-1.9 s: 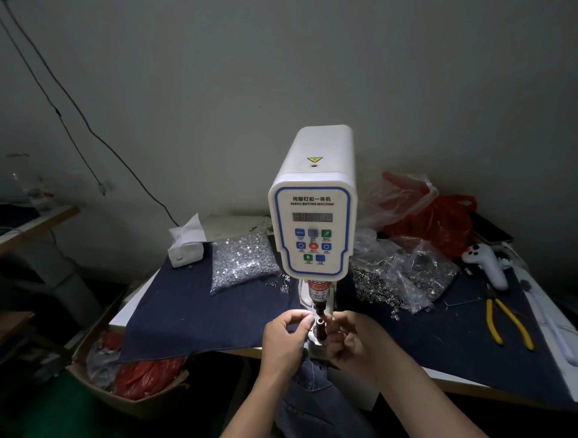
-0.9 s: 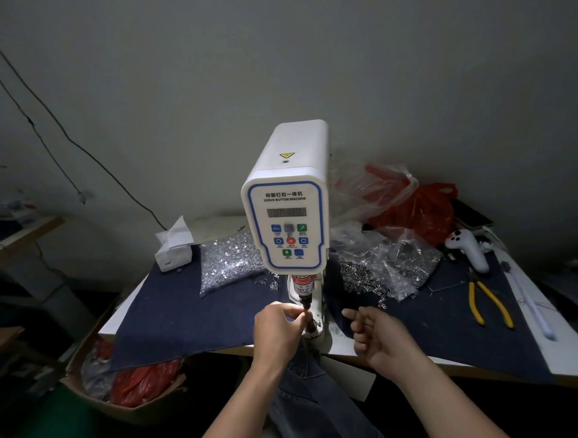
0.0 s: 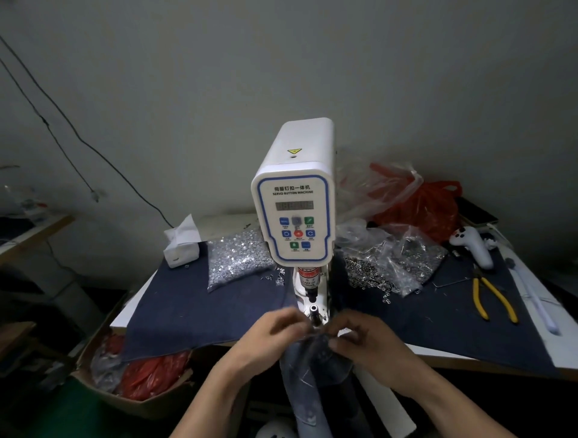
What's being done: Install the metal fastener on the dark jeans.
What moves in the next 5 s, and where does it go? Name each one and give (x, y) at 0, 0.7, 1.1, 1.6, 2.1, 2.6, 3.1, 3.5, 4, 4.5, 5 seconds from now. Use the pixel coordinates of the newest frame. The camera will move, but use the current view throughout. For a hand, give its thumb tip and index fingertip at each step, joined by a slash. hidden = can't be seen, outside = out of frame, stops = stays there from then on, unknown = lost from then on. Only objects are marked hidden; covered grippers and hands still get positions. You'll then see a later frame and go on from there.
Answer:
dark denim jeans: (321, 384) (323, 373) (321, 361) (324, 363) (323, 363) (321, 360) (320, 359) (319, 374) (358, 372) (345, 375) (339, 372)
left hand: (308, 325)/(312, 329) (300, 317)/(298, 328) (296, 306)/(294, 319) (298, 308)/(296, 321) (298, 309)/(296, 323) (298, 311)/(296, 322) (299, 312)/(297, 322) (317, 328)/(319, 335) (311, 351)/(322, 361) (318, 313)/(329, 314) (308, 345)/(305, 345)
right hand: (327, 343)/(328, 341) (332, 328)/(329, 327) (325, 314)/(322, 318) (331, 313)/(323, 317) (331, 312)/(324, 315) (331, 311)/(327, 313) (331, 311)/(337, 313) (328, 334)/(334, 336) (359, 302)/(360, 307) (356, 309)/(354, 302) (350, 318)/(341, 322)

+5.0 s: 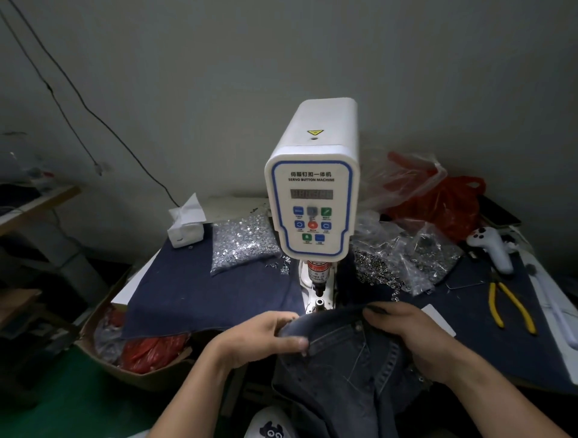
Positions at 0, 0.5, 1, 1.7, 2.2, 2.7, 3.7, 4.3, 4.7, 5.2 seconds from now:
dark denim jeans: (343, 372) (310, 381) (286, 346) (290, 337) (288, 343) (285, 348) (298, 378) (313, 378) stops
left hand: (313, 342)/(308, 341) (308, 324)/(318, 323) (283, 269)/(279, 271) (279, 268)/(275, 272) (277, 272)/(279, 271) (271, 275)/(272, 271) (290, 308)/(288, 306) (306, 302)/(307, 302) (308, 299)/(312, 301) (317, 296)/(314, 296)
right hand: (359, 317)/(349, 321) (331, 362)/(340, 362) (383, 281)/(383, 277) (393, 280)/(387, 274) (392, 268)/(392, 273) (384, 271)/(383, 275) (318, 297)/(321, 302) (320, 296)/(320, 300) (323, 296)/(322, 298) (371, 303)/(357, 308)

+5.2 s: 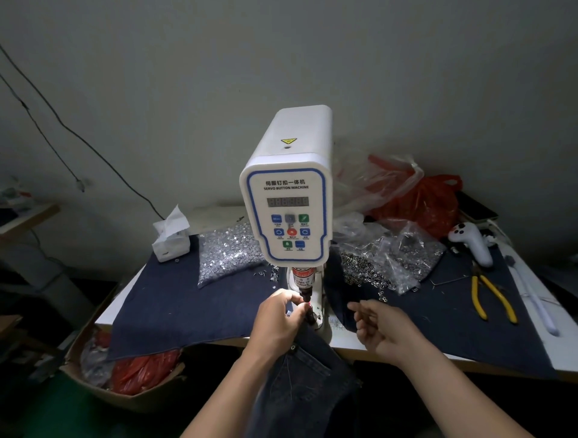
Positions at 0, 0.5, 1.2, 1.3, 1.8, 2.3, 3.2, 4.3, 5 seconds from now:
dark denim jeans: (303, 384) (309, 381) (294, 393) (298, 404) (319, 393) (320, 368) (321, 369) (301, 369) (281, 356)
left hand: (304, 301)/(302, 301) (305, 302)/(303, 302) (281, 291)/(288, 304) (301, 327)/(303, 333) (301, 345)/(294, 344) (285, 304)/(282, 319) (285, 303)/(281, 317) (257, 286)/(265, 290) (266, 281)/(270, 281)
right hand: (358, 305)/(345, 310) (357, 305)/(346, 312) (312, 374)/(322, 371) (323, 360)/(318, 356) (338, 343)/(344, 351) (330, 307)/(335, 314) (331, 307)/(329, 314) (350, 293)/(342, 300) (380, 273)/(381, 284)

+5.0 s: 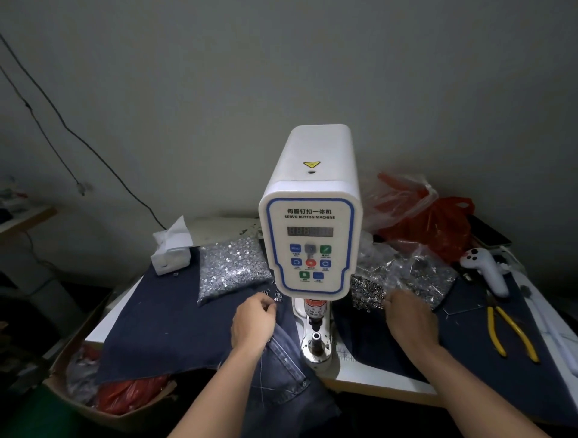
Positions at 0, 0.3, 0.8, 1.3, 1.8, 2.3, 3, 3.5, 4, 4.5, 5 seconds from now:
dark denim jeans: (284, 387) (282, 391) (287, 417) (309, 424) (312, 424) (313, 423) outside (326, 419) (333, 411) stops
left hand: (271, 302)/(275, 303) (267, 304)/(271, 302) (286, 329)/(288, 331) (307, 332)/(310, 334) (317, 332)/(316, 335) (317, 331)/(314, 335) (318, 393)/(315, 382) (306, 350)/(308, 362) (300, 332)/(297, 354) (297, 329)/(303, 349) (300, 328)/(304, 347)
right hand: (392, 300)/(393, 312) (389, 297)/(386, 300) (315, 325)/(321, 330) (315, 326)/(311, 329) (354, 327)/(342, 335) (357, 331)/(345, 340) (329, 395)/(342, 402) (334, 346)/(340, 359) (336, 331)/(343, 348) stops

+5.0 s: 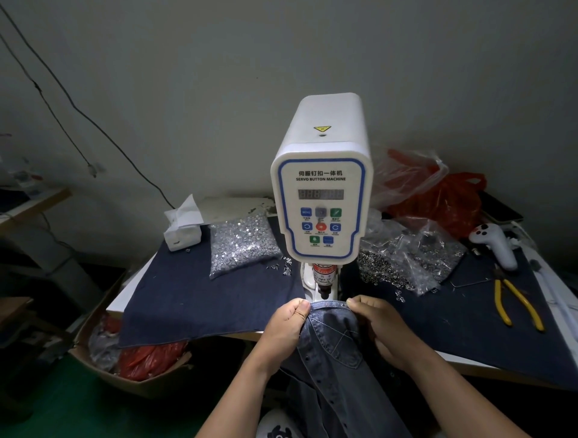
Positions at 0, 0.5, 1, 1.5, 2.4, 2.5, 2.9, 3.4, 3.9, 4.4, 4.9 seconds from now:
dark denim jeans: (339, 370) (330, 376) (299, 360) (293, 356) (295, 349) (295, 349) (294, 349) (293, 364) (294, 368) (310, 381) (331, 377)
left hand: (309, 298)/(313, 316) (307, 315)/(308, 328) (285, 280)/(270, 294) (293, 277)/(294, 275) (285, 269)/(285, 271) (284, 269)/(284, 274) (283, 266)/(284, 271) (268, 277)/(267, 277) (276, 287)/(275, 288) (303, 303)/(303, 302) (328, 302)/(327, 302)
right hand: (345, 302)/(350, 314) (336, 319)/(339, 331) (393, 279)/(393, 285) (396, 271)/(396, 279) (325, 296)/(324, 300) (325, 298)/(323, 301) (324, 297)/(323, 302) (324, 295)/(324, 303) (322, 297)/(321, 302) (327, 301)/(323, 303) (378, 303)/(364, 307)

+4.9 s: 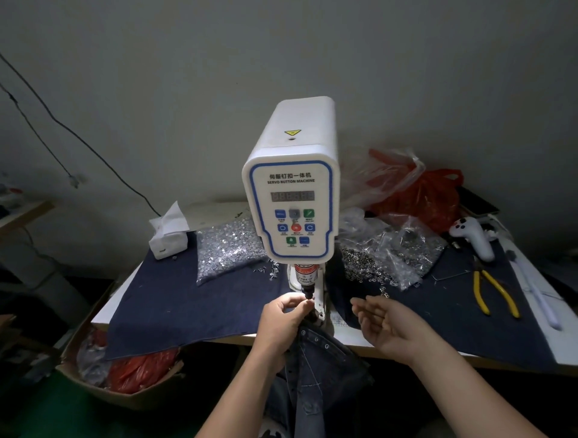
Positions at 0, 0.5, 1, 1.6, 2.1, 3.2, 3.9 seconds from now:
dark denim jeans: (318, 375) (312, 380) (309, 379) (298, 391) (322, 403) (325, 366) (331, 371)
left hand: (313, 301)/(312, 301) (308, 301)/(307, 305) (296, 298)/(300, 300) (272, 298)/(277, 303) (301, 334)/(300, 338) (286, 299)/(280, 317) (288, 300)/(280, 321)
right hand: (362, 299)/(348, 304) (360, 300)/(346, 306) (334, 327)/(327, 322) (307, 364)/(315, 359) (309, 339)/(311, 338) (326, 302)/(318, 304) (329, 301)/(321, 303)

